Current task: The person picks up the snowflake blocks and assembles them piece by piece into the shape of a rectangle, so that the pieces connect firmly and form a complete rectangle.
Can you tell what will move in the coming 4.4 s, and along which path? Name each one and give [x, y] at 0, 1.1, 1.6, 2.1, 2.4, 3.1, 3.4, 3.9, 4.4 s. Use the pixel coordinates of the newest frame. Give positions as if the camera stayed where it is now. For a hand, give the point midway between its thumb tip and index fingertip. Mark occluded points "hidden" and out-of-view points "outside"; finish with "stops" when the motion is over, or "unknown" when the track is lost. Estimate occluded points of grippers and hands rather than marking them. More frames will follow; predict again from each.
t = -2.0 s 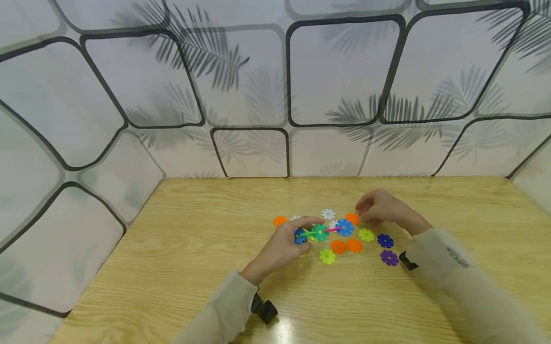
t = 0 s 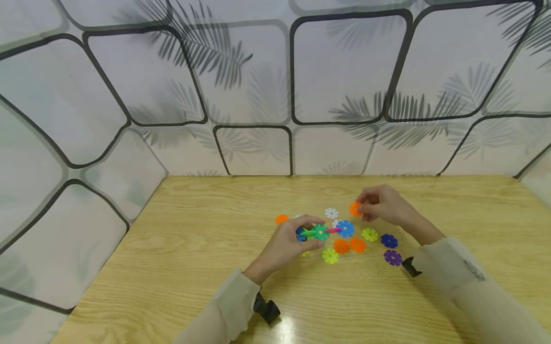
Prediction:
chain of connected snowflake blocks: [319, 232] [318, 231] [317, 230] [308, 237] [302, 236] [303, 234] stops
light blue snowflake block: [345, 229] [343, 226] [341, 225] [332, 233] [329, 235] [329, 232] [330, 229] stops
orange snowflake block: [356, 209] [358, 220] [356, 222] [346, 229] [341, 232] [341, 228] [342, 224] stops
right hand: [355, 208] [358, 219] [357, 222] [346, 232] [341, 236] [342, 228] [354, 221] [362, 225] [364, 228]

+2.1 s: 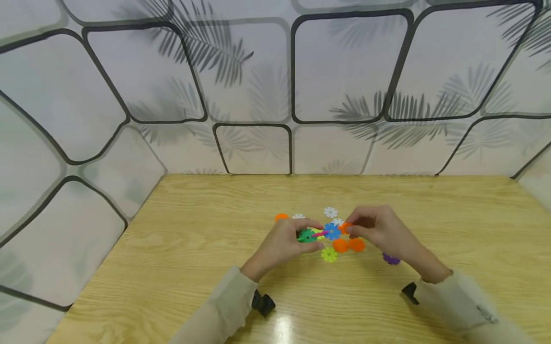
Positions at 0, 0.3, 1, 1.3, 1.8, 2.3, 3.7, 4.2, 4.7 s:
yellow snowflake block: [369, 233] [369, 233] [369, 233] [369, 233] [369, 233] [369, 233] [368, 227] [363, 220] [358, 220]
right hand: [346, 230] [341, 235] [341, 227] [354, 220] [362, 224] [363, 227] [363, 229] [359, 218] [355, 217]

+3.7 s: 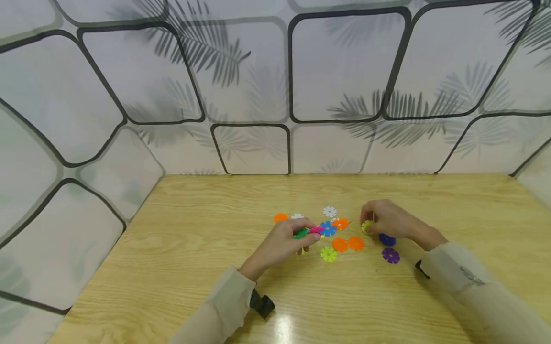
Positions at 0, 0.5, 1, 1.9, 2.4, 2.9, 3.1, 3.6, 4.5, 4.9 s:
chain of connected snowflake blocks: [301, 232] [300, 232] [299, 231] [300, 232] [300, 233] [299, 232] [299, 232] [300, 233] [332, 269] [333, 277]
light blue snowflake block: [328, 228] [327, 227] [325, 228] [325, 229] [326, 229] [323, 228] [323, 228] [324, 230] [331, 242] [326, 251]
orange snowflake block: [340, 224] [339, 222] [337, 222] [337, 224] [337, 223] [334, 224] [334, 224] [335, 225] [331, 229] [322, 237]
yellow snowflake block: [368, 226] [362, 220] [357, 220] [353, 220] [348, 219] [345, 222] [345, 221] [344, 222] [331, 217] [319, 226]
right hand: [363, 229] [358, 218] [354, 216] [349, 216] [345, 215] [343, 220] [343, 220] [343, 219] [329, 210] [327, 216]

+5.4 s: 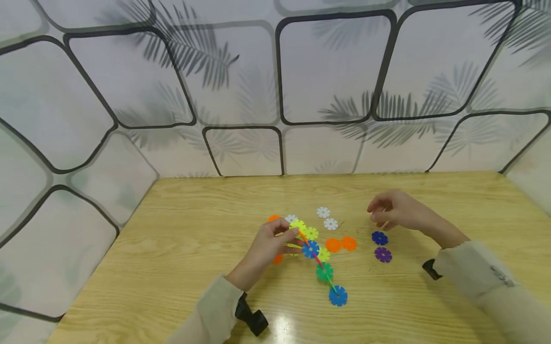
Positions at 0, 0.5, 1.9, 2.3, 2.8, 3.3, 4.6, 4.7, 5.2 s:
chain of connected snowflake blocks: [325, 271] [327, 280] [325, 280] [324, 280] [324, 279] [324, 281] [320, 286] stops
dark blue snowflake block: [380, 238] [380, 238] [365, 222] [350, 221] [331, 223] [318, 226] [312, 232] stops
right hand: [368, 215] [378, 231] [362, 220] [349, 218] [334, 223] [321, 228] [319, 234] [324, 234] [354, 235]

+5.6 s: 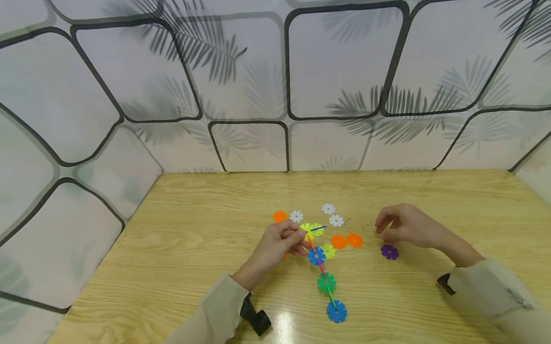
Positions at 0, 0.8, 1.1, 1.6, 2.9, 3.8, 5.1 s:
purple snowflake block: [390, 251] [389, 251] [389, 250] [391, 254] [356, 221] [328, 223] [321, 225]
right hand: [375, 234] [384, 247] [385, 251] [385, 253] [355, 219] [327, 220] [321, 216]

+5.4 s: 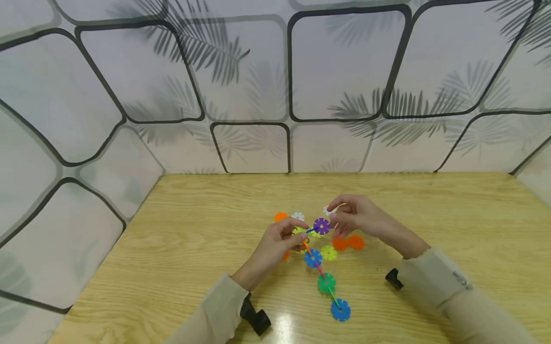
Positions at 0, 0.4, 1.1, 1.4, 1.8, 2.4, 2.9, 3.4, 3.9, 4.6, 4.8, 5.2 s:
right hand: [329, 214] [338, 212] [337, 221] [337, 224] [338, 222] [335, 220] [336, 220] [334, 221] [332, 222] stops

